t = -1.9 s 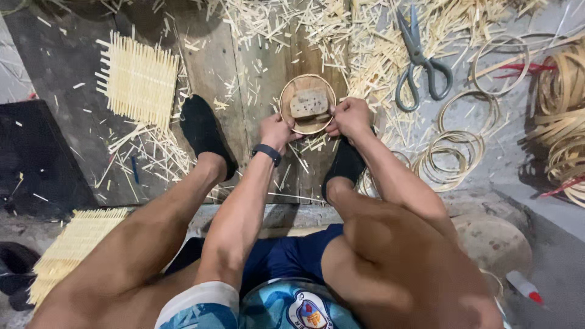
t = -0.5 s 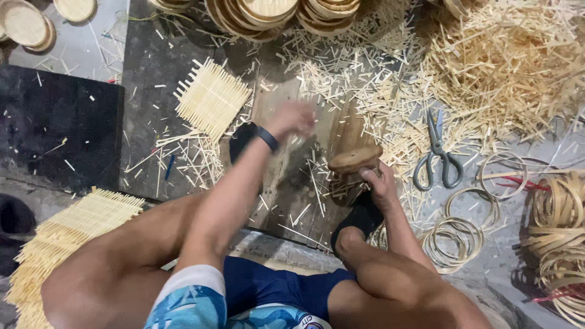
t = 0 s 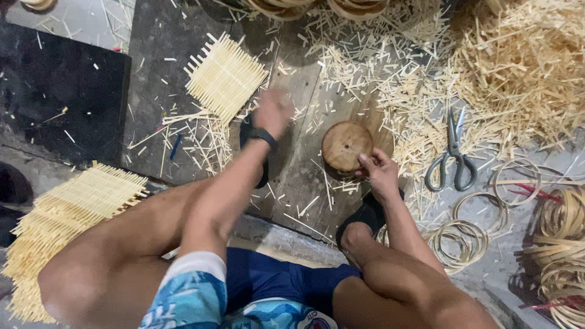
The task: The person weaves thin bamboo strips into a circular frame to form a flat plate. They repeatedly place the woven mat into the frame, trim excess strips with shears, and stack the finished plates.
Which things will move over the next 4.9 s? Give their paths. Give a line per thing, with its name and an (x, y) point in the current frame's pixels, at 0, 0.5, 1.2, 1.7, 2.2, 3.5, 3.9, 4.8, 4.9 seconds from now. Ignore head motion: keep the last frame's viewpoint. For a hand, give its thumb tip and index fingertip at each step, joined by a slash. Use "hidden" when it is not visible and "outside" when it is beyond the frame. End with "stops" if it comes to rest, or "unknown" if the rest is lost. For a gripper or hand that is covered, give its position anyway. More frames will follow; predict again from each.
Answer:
woven bamboo mat: (226, 78) (225, 68) (356, 141) (347, 138) (363, 147) stops
thin bamboo ring: (516, 182) (516, 182) (516, 182) (516, 182) (520, 153) (387, 142) (368, 157) (353, 142) (355, 140)
left hand: (290, 110)/(283, 94) (228, 93)/(223, 76) (328, 144)/(320, 124) (320, 133)/(318, 126) (325, 100)/(315, 84) (361, 120)/(380, 139) (359, 119)/(357, 130) (334, 130)/(333, 125) (334, 128)/(332, 124)
right hand: (362, 156)/(362, 151) (368, 158)/(365, 158) (381, 153)/(381, 154) (416, 158)/(422, 152) (525, 160)/(517, 162) (394, 167)/(410, 145) (417, 144)/(401, 164) (381, 148)/(386, 146) (382, 148)/(387, 145)

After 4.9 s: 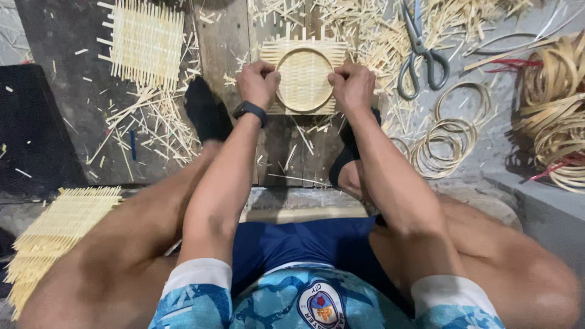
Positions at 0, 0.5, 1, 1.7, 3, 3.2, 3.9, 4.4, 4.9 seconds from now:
large metal shears: (419, 48) (419, 48) (419, 48) (419, 48) (419, 48) (419, 48) (419, 48) (419, 48) (429, 57)
woven bamboo mat: (303, 77) (303, 77) (303, 77) (314, 83) (305, 87) (303, 90) (297, 90) (321, 91) (329, 94)
thin bamboo ring: (304, 80) (307, 84) (309, 89) (312, 89) (305, 89) (303, 91) (298, 89) (321, 92) hidden
left hand: (275, 74)/(272, 70) (281, 81)/(275, 75) (281, 84)/(276, 80) (306, 57)/(306, 54) (289, 67)/(276, 62) (284, 71)/(283, 72) (274, 75)/(274, 81) (294, 62)/(280, 50) (306, 103)/(314, 97)
right hand: (332, 77)/(337, 72) (336, 80)/(340, 75) (331, 87)/(339, 82) (301, 115)/(299, 126) (295, 54)/(305, 57) (291, 52)/(305, 59) (276, 62)/(284, 57) (334, 34)/(341, 12) (422, 92)/(438, 80)

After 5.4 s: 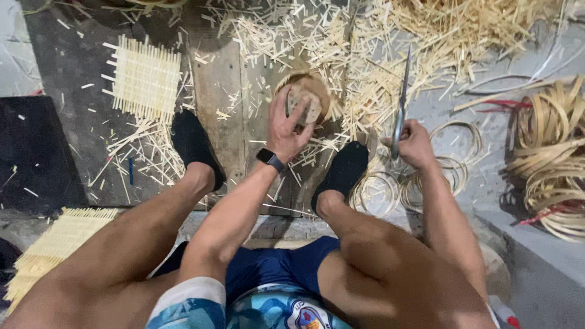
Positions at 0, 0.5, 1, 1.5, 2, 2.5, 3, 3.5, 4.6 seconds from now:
round wooden mold with block base: (305, 101) (304, 102) (308, 109) (305, 110) (305, 112) (305, 114) (304, 111) stops
large metal shears: (400, 119) (347, 132) (357, 116) (369, 110) (353, 110) (348, 108) (354, 110) (363, 111) (348, 107)
woven bamboo mat: (303, 78) (303, 79) (309, 88) (309, 91) (299, 92) (302, 96) hidden hidden hidden
left hand: (310, 124)/(306, 97) (304, 126)/(310, 100) (319, 126)/(309, 100) (314, 120)/(307, 96) (309, 121)/(305, 92) (308, 127)/(320, 101) (309, 130)/(311, 98) (308, 130)/(312, 98) (297, 128)/(304, 100)
right hand: (389, 138)/(397, 132) (333, 144)/(343, 154) (367, 127)/(378, 121) (370, 121)/(385, 112) (361, 124)/(375, 111) (363, 126)/(375, 109) (365, 123)/(373, 109) (367, 125)/(383, 109) (361, 120)/(372, 110)

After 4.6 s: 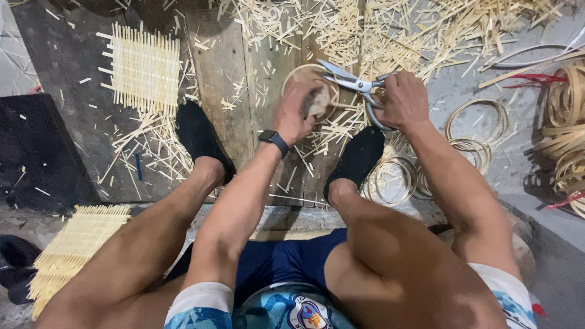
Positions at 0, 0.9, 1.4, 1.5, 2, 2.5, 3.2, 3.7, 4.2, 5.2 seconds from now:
round wooden mold with block base: (314, 97) (313, 99) (322, 125) (322, 127) (318, 126) (324, 118) hidden hidden hidden hidden
large metal shears: (364, 87) (417, 63) stops
woven bamboo mat: hidden hidden hidden hidden (321, 105) (326, 97) (329, 113) (325, 115) (331, 116) (336, 117)
thin bamboo ring: (311, 92) (313, 97) (325, 102) (323, 102) (321, 106) (326, 98) (329, 113) (325, 115) (331, 116) (336, 117)
left hand: (310, 115)/(317, 84) (299, 81)/(290, 73) (314, 107)/(313, 95) (313, 107)/(312, 96) (304, 119)/(308, 97) (314, 105)/(317, 89) (317, 120)/(305, 101) (311, 77)/(309, 101) (322, 100)/(315, 86) (334, 103)/(318, 87)
right hand: (379, 100)/(391, 88) (402, 91)/(433, 71) (345, 106)/(347, 102) (343, 106)/(346, 105) (348, 112)/(343, 96) (333, 101)/(333, 82) (353, 103)/(352, 90) (332, 79)/(335, 95) (336, 115)/(345, 100) (337, 113)/(359, 103)

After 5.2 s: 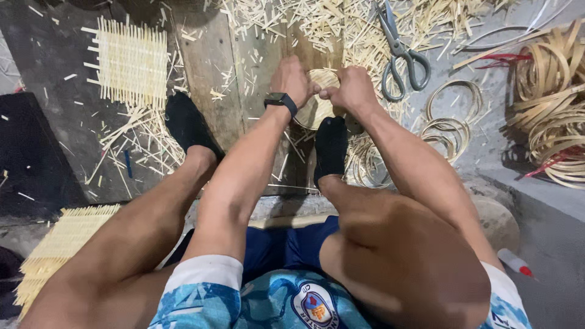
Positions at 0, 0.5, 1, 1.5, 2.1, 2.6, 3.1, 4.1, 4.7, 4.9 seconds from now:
round wooden mold with block base: hidden (306, 94) (306, 107) (329, 100) (326, 104) (301, 90) (285, 91) hidden hidden hidden
woven bamboo mat: (319, 99) (291, 100) (284, 103) (260, 86) (227, 23) hidden hidden hidden hidden hidden
woven bamboo mat: (132, 63) (132, 63) (132, 63) (132, 63) (132, 63) (132, 63) (117, 70) (290, 87) (289, 83) (289, 89)
thin bamboo ring: (319, 99) (291, 100) (284, 103) (260, 86) (227, 23) hidden hidden hidden hidden hidden
left hand: (317, 86)/(300, 72) (278, 78)/(273, 69) (265, 86)/(273, 92) (234, 66)/(241, 65) outside (284, 79)/(287, 83) (165, 86)/(120, 69) (275, 117)/(268, 96) (257, 91)/(246, 78) (237, 83)/(219, 71)
right hand: (320, 94)/(340, 84) (302, 120)/(313, 105) (303, 114)/(313, 100) (327, 101)/(330, 95) (326, 106)/(327, 101) (319, 92)/(310, 79) (309, 103)/(307, 106) (311, 91)/(315, 85) (340, 78)/(350, 71) (420, 87)/(436, 84)

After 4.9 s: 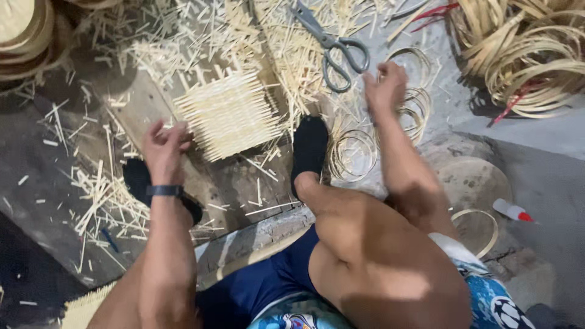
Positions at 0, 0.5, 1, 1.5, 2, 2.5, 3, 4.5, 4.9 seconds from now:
thin bamboo ring: (409, 69) (384, 79) (350, 122) (321, 114) (305, 170) (269, 150) (241, 138) (252, 115) (254, 115)
thin bamboo ring: hidden hidden (353, 124) hidden hidden hidden (389, 81) stops
left hand: (183, 129)/(164, 122) (158, 126)/(146, 121) (315, 81)/(328, 89) (283, 102)/(291, 110) (229, 115)/(252, 164) (210, 118)/(231, 124) (191, 121)/(198, 135) (222, 122)/(216, 121) (224, 123)/(216, 122)
right hand: (360, 75)/(374, 68) (407, 56)/(413, 52) (360, 85)/(350, 79) (367, 108)/(375, 80) (270, 176)/(251, 170) (230, 142)/(235, 131) (235, 109)/(257, 125) (271, 108)/(273, 103) (274, 108)/(277, 103)

